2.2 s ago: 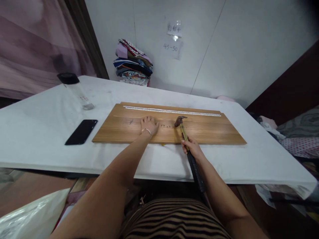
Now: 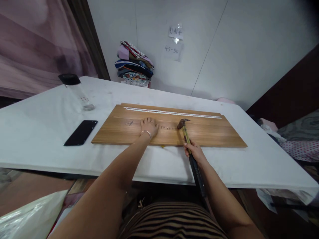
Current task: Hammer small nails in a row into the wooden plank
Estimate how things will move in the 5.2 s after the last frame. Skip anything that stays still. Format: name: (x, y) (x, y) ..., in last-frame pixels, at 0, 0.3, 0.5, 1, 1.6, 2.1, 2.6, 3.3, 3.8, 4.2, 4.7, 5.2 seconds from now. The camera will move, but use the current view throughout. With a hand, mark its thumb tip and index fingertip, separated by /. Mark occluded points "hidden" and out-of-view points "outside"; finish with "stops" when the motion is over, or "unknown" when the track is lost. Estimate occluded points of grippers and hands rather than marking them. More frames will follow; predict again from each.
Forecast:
claw hammer with yellow and black handle: (189, 150) (191, 150) (191, 151) (192, 150) (193, 153) (194, 151) (197, 147) (195, 149) stops
right hand: (183, 143)/(186, 143) (184, 143)/(187, 144) (185, 143)/(187, 143) (186, 144)/(188, 145) (189, 143)/(188, 143) (189, 141)/(187, 140) (191, 139)/(189, 138) (190, 139)/(187, 140) stops

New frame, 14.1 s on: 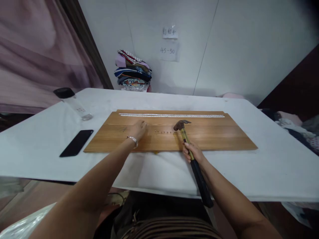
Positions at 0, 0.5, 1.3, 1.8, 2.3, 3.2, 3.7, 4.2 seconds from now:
left hand: (145, 123)/(145, 122) (150, 126)/(148, 125) (150, 126)/(148, 125) (147, 126)/(148, 125) (125, 129)/(125, 130) (125, 130)/(124, 130) unknown

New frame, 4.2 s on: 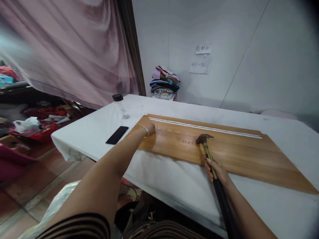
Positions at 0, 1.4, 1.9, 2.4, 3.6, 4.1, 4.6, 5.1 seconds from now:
left hand: (155, 130)/(154, 131) (157, 132)/(156, 131) (160, 131)/(161, 130) (197, 138)/(196, 140) (198, 141)/(200, 144) (199, 144)/(200, 145) (178, 131)/(177, 130) (177, 131)/(178, 131)
right hand: (206, 158)/(206, 161) (207, 159)/(206, 162) (208, 157)/(207, 158) (212, 155)/(212, 157) (212, 154)/(211, 157) (210, 155)/(210, 157) stops

